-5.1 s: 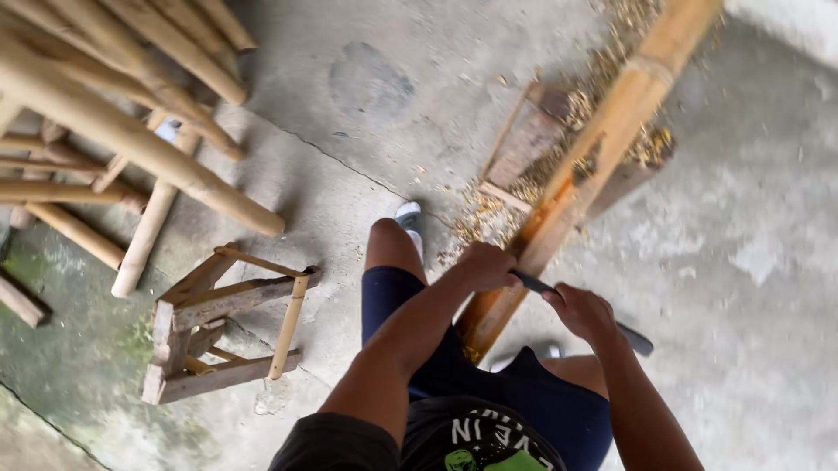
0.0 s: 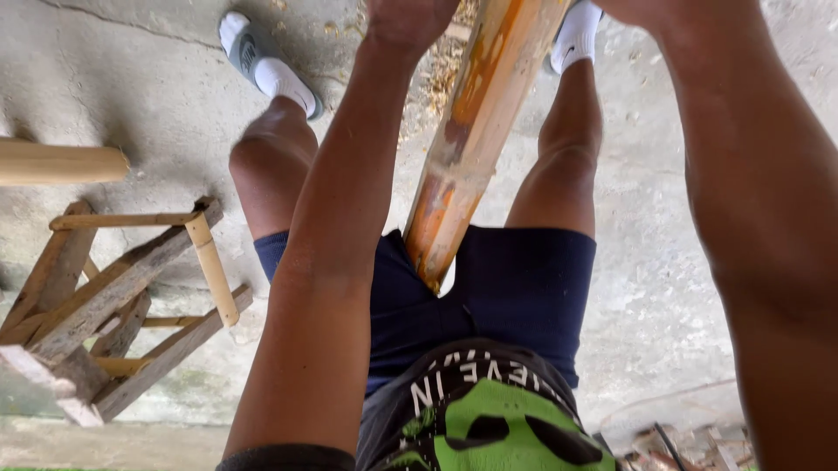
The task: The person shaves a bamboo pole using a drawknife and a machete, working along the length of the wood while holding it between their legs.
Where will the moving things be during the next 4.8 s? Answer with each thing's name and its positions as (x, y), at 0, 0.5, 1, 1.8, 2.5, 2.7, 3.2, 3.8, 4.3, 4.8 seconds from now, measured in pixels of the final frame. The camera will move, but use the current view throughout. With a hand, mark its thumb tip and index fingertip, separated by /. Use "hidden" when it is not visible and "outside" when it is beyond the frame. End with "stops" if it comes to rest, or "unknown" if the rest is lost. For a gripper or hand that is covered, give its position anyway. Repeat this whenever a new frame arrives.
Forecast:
long machete with black handle: hidden hidden (527, 29) (497, 155) outside outside outside (526, 52) (504, 169) (539, 14)

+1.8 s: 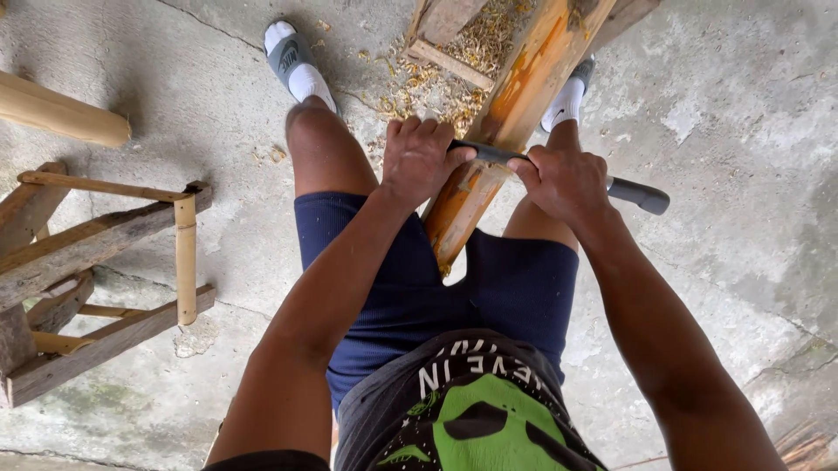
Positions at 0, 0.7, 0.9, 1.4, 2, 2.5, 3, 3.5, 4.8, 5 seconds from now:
long machete with black handle: (505, 157) (569, 5) (560, 21) (557, 17) (540, 83) (508, 171) (554, 58) outside (556, 21) (556, 28)
left hand: (476, 160)/(444, 151) (546, 3)/outside (537, 17)/(503, 11) (533, 20)/(499, 12) (512, 81)/(477, 74) (484, 171)/(454, 161) (526, 57)/(491, 55) (539, 6)/outside (532, 18)/(498, 8) (533, 20)/(499, 7)
right hand: (510, 165)/(538, 175) (589, 18)/(610, 17) (580, 30)/(607, 34) (574, 29)/(603, 42) (547, 90)/(572, 102) (522, 178)/(547, 185) (566, 70)/(590, 76) (582, 14)/(607, 6) (569, 30)/(598, 44) (568, 38)/(595, 52)

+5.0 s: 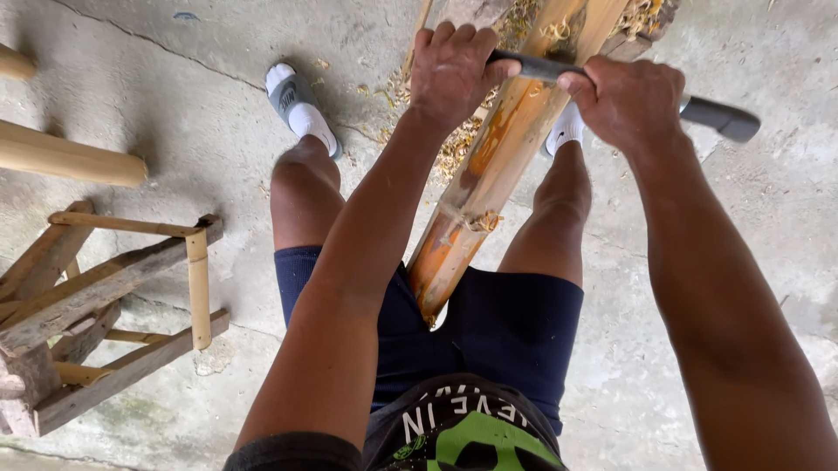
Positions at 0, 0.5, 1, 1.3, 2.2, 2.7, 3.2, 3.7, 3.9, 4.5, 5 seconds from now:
long machete with black handle: (550, 69) (534, 116) (488, 213) (517, 149) (493, 202) (478, 228) (498, 202) (501, 176) (499, 219) (497, 192) (499, 202)
left hand: (521, 65)/(484, 49) (510, 114)/(473, 100) (462, 214)/(429, 203) (484, 148)/(450, 134) (466, 203)/(442, 182) (454, 224)/(433, 200) (469, 200)/(443, 181) (471, 187)/(446, 170) (468, 211)/(442, 192) stops
right hand: (564, 79)/(597, 92) (545, 122)/(578, 136) (502, 217)/(530, 229) (522, 158)/(552, 171) (506, 216)/(533, 232) (492, 239)/(515, 254) (509, 210)/(534, 220) (511, 193)/(541, 199) (513, 220)/(538, 225) (509, 204)/(537, 205) (515, 216)/(545, 224)

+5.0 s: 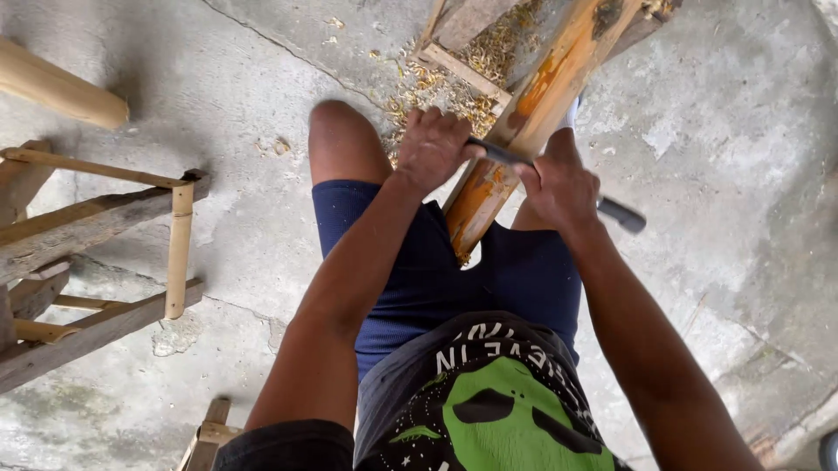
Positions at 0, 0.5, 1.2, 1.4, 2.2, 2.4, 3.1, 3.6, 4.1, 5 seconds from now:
long machete with black handle: (505, 157) (502, 156) (505, 160) (504, 163) (497, 178) (501, 153) (492, 160) (490, 178) (492, 159) (523, 131)
left hand: (484, 156)/(455, 144) (479, 156)/(456, 141) (485, 159)/(459, 146) (484, 158)/(455, 143) (480, 160)/(456, 142) (480, 155)/(455, 141) (471, 162)/(447, 149) (470, 173)/(445, 158) (472, 162)/(447, 150) (500, 130)/(479, 112)
right hand: (517, 171)/(538, 182) (513, 165)/(534, 174) (517, 168)/(535, 174) (514, 175)/(534, 188) (508, 186)/(527, 201) (510, 166)/(530, 184) (504, 172)/(524, 181) (501, 189)/(520, 198) (501, 171)/(525, 185) (532, 145)/(551, 158)

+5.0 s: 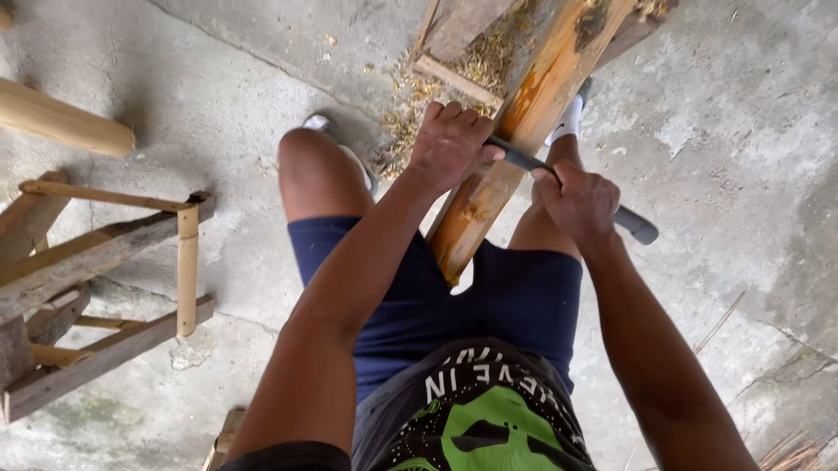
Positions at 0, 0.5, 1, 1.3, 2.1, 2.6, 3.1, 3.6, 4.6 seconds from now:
long machete with black handle: (525, 160) (552, 76) (556, 64) (537, 100) (477, 210) (547, 93) (567, 46) (557, 77) (551, 70)
left hand: (500, 160)/(478, 141) (527, 75)/(498, 63) (529, 66)/(498, 56) (516, 97)/(485, 86) (453, 209)/(428, 192) (518, 95)/(491, 90) (539, 52)/(513, 53) (533, 75)/(502, 73) (527, 70)/(498, 63)
right hand: (535, 173)/(557, 186) (566, 83)/(588, 91) (570, 78)/(593, 90) (549, 109)/(573, 118) (487, 219)/(512, 228) (561, 97)/(587, 103) (586, 52)/(615, 61) (572, 83)/(598, 105) (569, 74)/(596, 90)

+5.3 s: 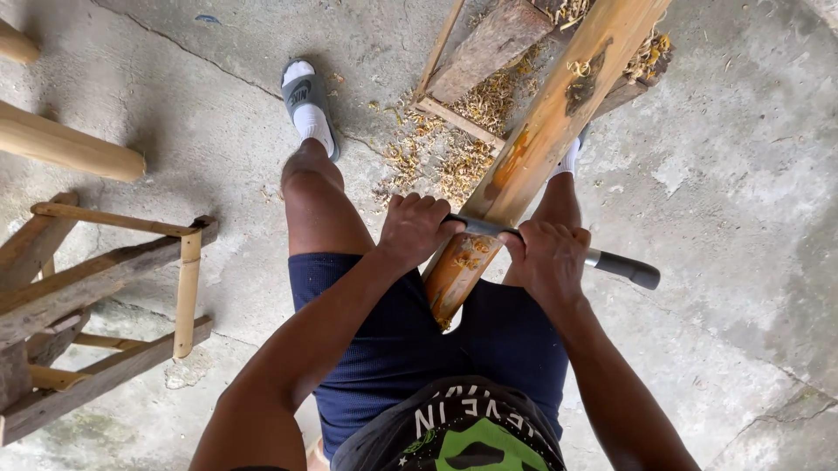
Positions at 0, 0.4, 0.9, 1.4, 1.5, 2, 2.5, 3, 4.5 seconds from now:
long machete with black handle: (488, 228) (554, 104) (514, 174) (508, 201) (530, 155) (548, 114) (543, 122) (514, 185) (474, 259)
left hand: (467, 224)/(443, 217) (528, 111)/(501, 108) (484, 177)/(462, 175) (481, 200)/(454, 199) (503, 158)/(475, 153) (522, 116)/(497, 113) (517, 126)/(491, 124) (488, 183)/(463, 179) (451, 257)/(428, 247)
right hand: (506, 228)/(527, 238) (571, 113)/(595, 122) (527, 178)/(551, 192) (521, 201)/(547, 218) (545, 159)/(571, 179) (568, 116)/(591, 124) (560, 127)/(585, 141) (530, 185)/(553, 204) (487, 264)/(508, 274)

